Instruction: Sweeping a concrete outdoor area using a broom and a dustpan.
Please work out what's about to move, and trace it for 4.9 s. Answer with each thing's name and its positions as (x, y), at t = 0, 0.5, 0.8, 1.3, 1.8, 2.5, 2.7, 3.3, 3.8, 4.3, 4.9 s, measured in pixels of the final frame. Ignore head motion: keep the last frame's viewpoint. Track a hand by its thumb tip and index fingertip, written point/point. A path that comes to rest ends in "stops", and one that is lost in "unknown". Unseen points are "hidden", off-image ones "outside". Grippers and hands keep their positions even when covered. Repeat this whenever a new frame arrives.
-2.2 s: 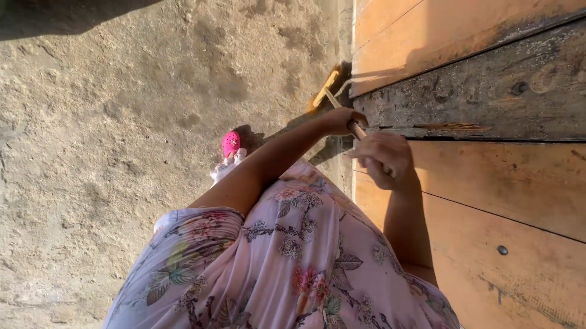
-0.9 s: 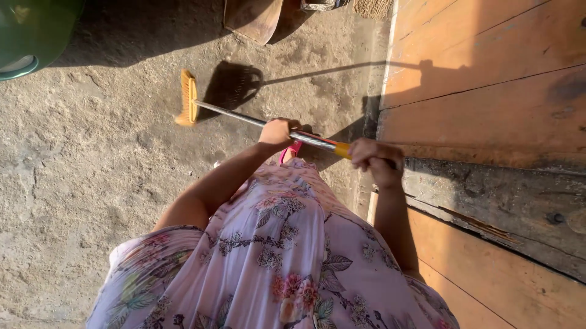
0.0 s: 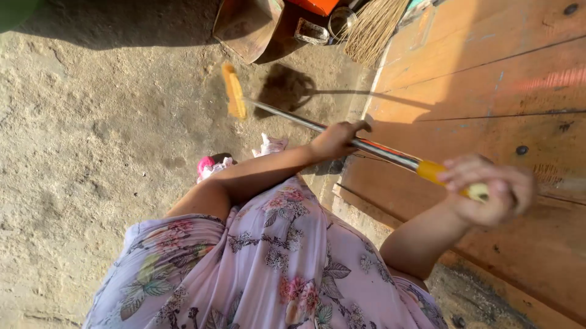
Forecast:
yellow broom with metal handle: (298, 120) (195, 115) (162, 101) (72, 104) outside outside outside outside outside outside outside
left hand: (359, 144)/(365, 128) (252, 128)/(253, 124) (249, 109)/(249, 93) (163, 106)/(163, 100) outside outside outside outside outside outside outside
right hand: (489, 178)/(476, 170) (285, 130)/(276, 129) (305, 85)/(294, 79) (143, 94)/(137, 101) outside outside outside outside outside outside outside

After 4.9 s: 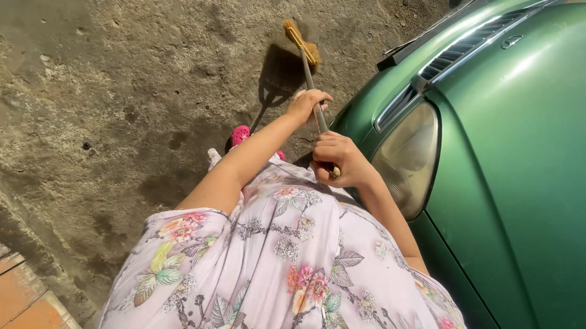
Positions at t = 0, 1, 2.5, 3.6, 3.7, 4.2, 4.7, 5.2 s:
yellow broom with metal handle: (309, 80) (237, 11) outside outside outside outside outside outside
left hand: (327, 108)/(330, 102) (290, 69)/(291, 59) outside outside outside outside outside outside
right hand: (323, 171)/(328, 167) (261, 98)/(279, 93) outside outside outside outside outside outside

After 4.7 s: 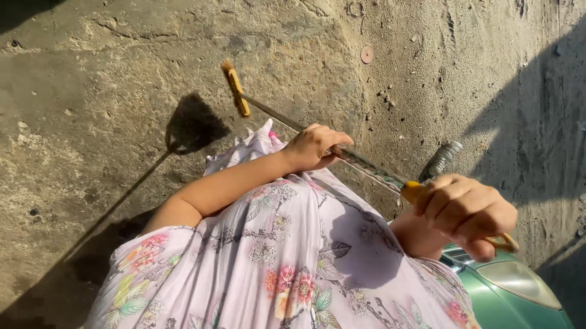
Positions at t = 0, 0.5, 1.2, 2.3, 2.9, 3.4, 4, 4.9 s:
yellow broom with metal handle: (286, 121) (289, 77) (166, 43) outside outside outside outside (347, 116)
left hand: (331, 155)/(343, 141) (317, 97)/(326, 91) (230, 73)/(238, 60) outside outside outside (326, 29)/(336, 25) (311, 161)/(315, 163)
right hand: (459, 237)/(444, 230) (345, 139)/(349, 141) (284, 34)/(289, 60) outside outside outside (330, 26)/(327, 25) (328, 237)/(325, 225)

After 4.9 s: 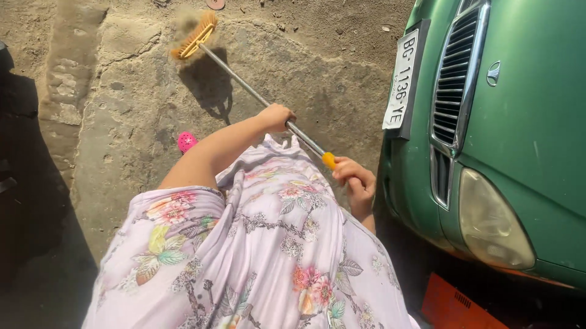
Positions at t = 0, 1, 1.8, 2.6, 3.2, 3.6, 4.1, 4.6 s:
yellow broom with metal handle: (256, 95) (339, 94) (324, 72) (371, 292) outside outside outside outside
left hand: (291, 134)/(294, 131) (364, 143)/(371, 142) (318, 127)/(326, 128) (316, 299)/(318, 301) outside outside outside outside
right hand: (356, 184)/(344, 182) (470, 196)/(462, 182) (389, 179)/(385, 170) outside outside outside outside outside

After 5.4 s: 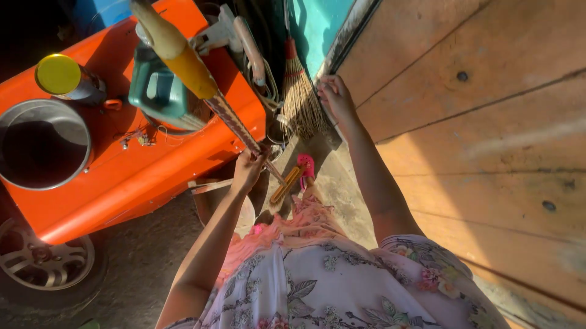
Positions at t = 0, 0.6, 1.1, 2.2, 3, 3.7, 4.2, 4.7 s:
yellow broom with metal handle: (249, 142) (249, 107) (258, 113) (267, 100) stops
straw broom with black and red handle: (291, 53) (291, 53) (292, 54) (375, 146) (335, 245) (318, 248) hidden hidden
left hand: (266, 151)/(266, 151) (263, 116)/(262, 115) (273, 116)/(265, 103) (303, 198)/(270, 189) (339, 247)/(331, 229) (224, 187)/(219, 180) (212, 178)/(206, 175) (203, 255)/(198, 256)
right hand: (323, 84)/(322, 80) (292, 41)/(293, 40) (275, 9)/outside (410, 100)/(413, 100) (351, 249)/(345, 226) (365, 233)/(366, 227) unknown

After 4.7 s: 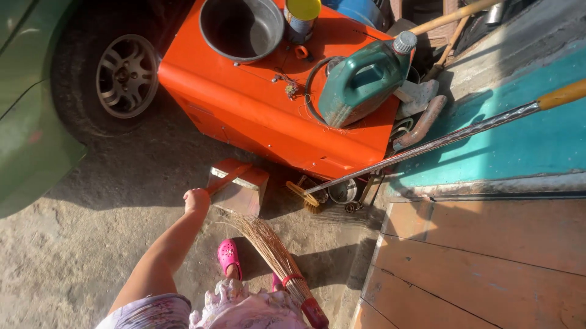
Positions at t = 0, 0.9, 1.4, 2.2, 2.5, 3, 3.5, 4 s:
straw broom with black and red handle: hidden (234, 255) (117, 269) outside outside outside outside outside
metal dustpan with handle: (238, 187) outside outside outside outside outside outside outside
left hand: (204, 195)/(199, 192) outside outside outside outside outside outside outside

